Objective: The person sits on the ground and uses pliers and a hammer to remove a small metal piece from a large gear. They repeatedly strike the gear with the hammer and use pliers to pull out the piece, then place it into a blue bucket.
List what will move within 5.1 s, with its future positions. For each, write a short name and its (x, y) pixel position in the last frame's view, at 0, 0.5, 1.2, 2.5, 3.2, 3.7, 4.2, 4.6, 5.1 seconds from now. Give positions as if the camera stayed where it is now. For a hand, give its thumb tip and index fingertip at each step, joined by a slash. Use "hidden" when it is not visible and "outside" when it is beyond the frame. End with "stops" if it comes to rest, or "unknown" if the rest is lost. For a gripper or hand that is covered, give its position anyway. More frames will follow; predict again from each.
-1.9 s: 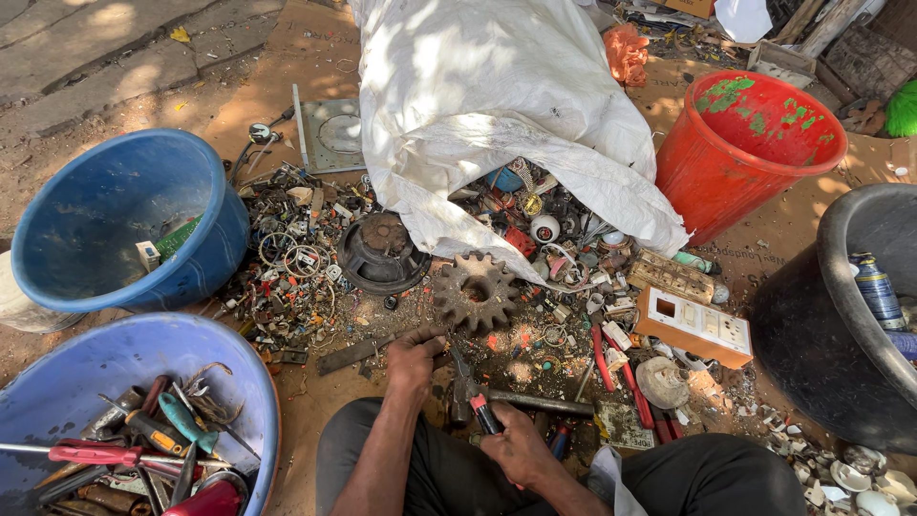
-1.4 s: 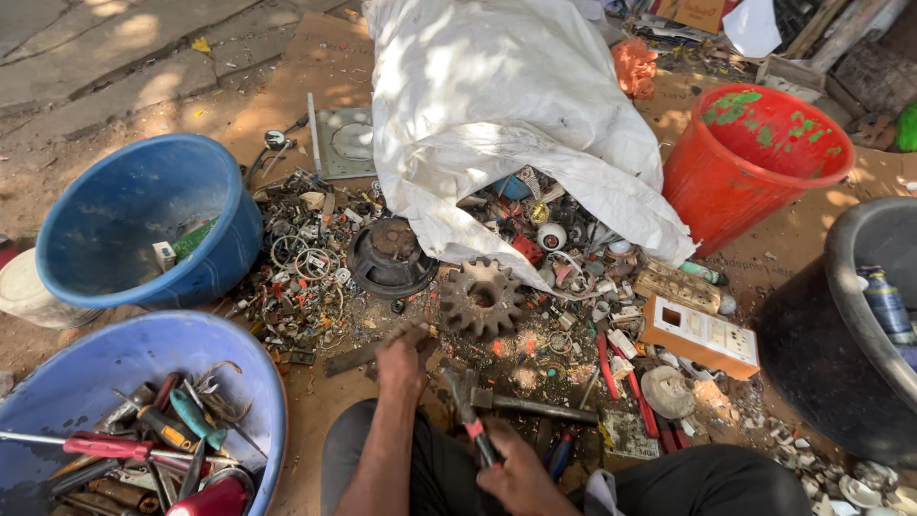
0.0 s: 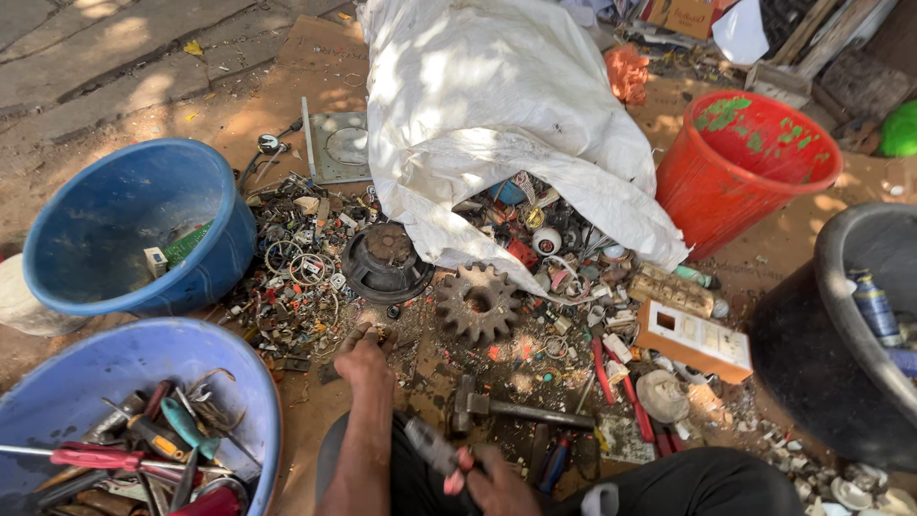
red-handled pliers: (453, 470) (483, 401) (475, 403) (478, 397) (479, 401) (484, 397) (455, 476) (486, 405) (481, 398)
left hand: (412, 326)/(408, 320) (451, 334)/(450, 328) (434, 328)/(433, 322) (437, 326)/(435, 322) (439, 327)/(438, 323) (450, 329)/(451, 327) (402, 324)/(399, 319) (421, 326)/(421, 324) (444, 331)/(444, 330)
right hand: (475, 487)/(464, 454) (488, 446)/(482, 430) (485, 453)/(476, 430) (486, 447)/(478, 423) (489, 447)/(482, 433) (490, 441)/(476, 419) (475, 473)/(460, 442) (495, 453)/(486, 436) (485, 442)/(483, 426)

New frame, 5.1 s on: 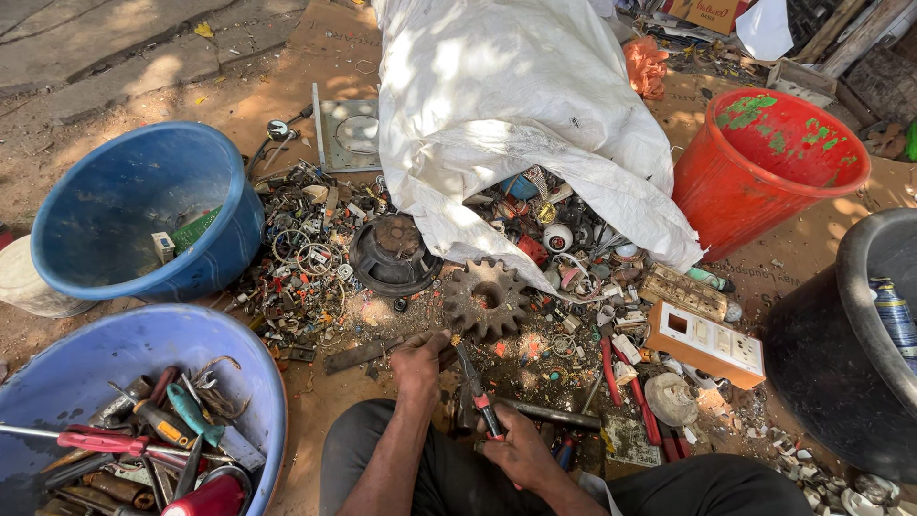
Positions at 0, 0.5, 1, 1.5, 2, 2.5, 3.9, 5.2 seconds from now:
red-handled pliers: (481, 401) (483, 403) (481, 405) (506, 381) (523, 369) (520, 378) (496, 451) (496, 451)
metal hammer: (516, 407) (516, 407) (516, 407) (516, 407) (516, 407) (516, 407) (498, 401) (463, 277)
small brass-colored metal piece: (456, 340) (453, 338) (455, 340) (482, 356) (506, 384) (498, 393) hidden hidden
left hand: (444, 333)/(443, 332) (441, 332)/(442, 332) (448, 336)/(444, 335) (478, 356)/(477, 355) (501, 381)/(500, 379) (495, 391)/(496, 386) (455, 322)/(457, 314) (451, 321)/(452, 320)
right hand: (485, 446)/(483, 431) (488, 448)/(479, 423) (487, 448)/(480, 428) (495, 409)/(492, 404) (508, 396)/(511, 404) (516, 402)/(509, 393) (502, 424)/(505, 395) (503, 343)/(496, 347)

